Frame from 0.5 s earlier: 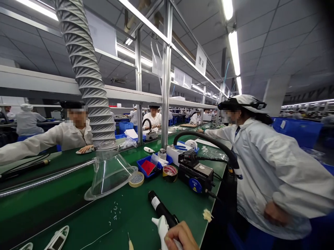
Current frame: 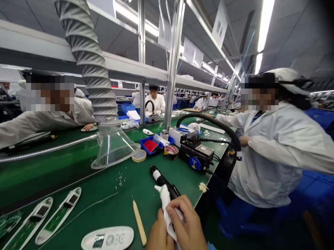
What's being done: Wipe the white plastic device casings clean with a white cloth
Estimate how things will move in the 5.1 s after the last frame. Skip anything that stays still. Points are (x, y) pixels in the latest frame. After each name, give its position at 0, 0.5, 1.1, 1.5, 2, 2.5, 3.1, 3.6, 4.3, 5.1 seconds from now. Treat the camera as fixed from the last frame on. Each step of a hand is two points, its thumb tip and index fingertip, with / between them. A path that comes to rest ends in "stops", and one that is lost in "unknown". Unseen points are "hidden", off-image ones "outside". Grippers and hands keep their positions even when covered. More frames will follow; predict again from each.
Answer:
white cloth: (173, 219) (175, 224) (173, 227) (170, 224) (168, 226) (170, 227) stops
right hand: (170, 203)/(167, 208) (172, 214)/(170, 219) (168, 203)/(165, 206) (170, 210)/(163, 205) (169, 215)/(162, 211) (166, 208)/(168, 203) (166, 210)/(167, 210) (164, 209)/(167, 210) stops

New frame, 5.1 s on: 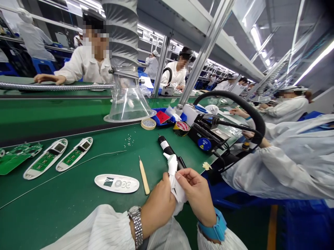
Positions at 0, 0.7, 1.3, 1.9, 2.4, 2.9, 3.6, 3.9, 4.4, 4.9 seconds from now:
white plastic device casing with circuit board: (172, 172) (173, 172) (172, 171) (173, 172) (173, 172) (174, 173) (169, 171) (167, 170) (163, 165) (155, 154)
white cloth: (178, 190) (179, 192) (180, 187) (180, 194) (180, 195) (180, 195) (188, 200) (192, 197) (182, 196) (186, 190)
right hand: (175, 173)/(177, 176) (174, 175)/(176, 178) (175, 171)/(177, 174) (175, 173)/(177, 177) (174, 176)/(176, 180) (175, 175)/(176, 178) (186, 177)/(184, 178) (196, 176)/(192, 178) (192, 176)/(184, 176) (203, 188)/(198, 192)

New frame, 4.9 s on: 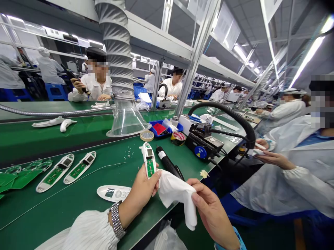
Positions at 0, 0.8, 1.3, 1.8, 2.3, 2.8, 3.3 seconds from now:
white plastic device casing with circuit board: (150, 163) hidden hidden (164, 179) stops
white cloth: (177, 194) (178, 126) (177, 124) (179, 168) (171, 194) stops
right hand: (192, 191)/(189, 196) (176, 117)/(177, 116) (175, 118)/(176, 116) (187, 155)/(178, 149) (177, 188)/(167, 177) (177, 190)/(165, 182) (179, 188)/(167, 182)

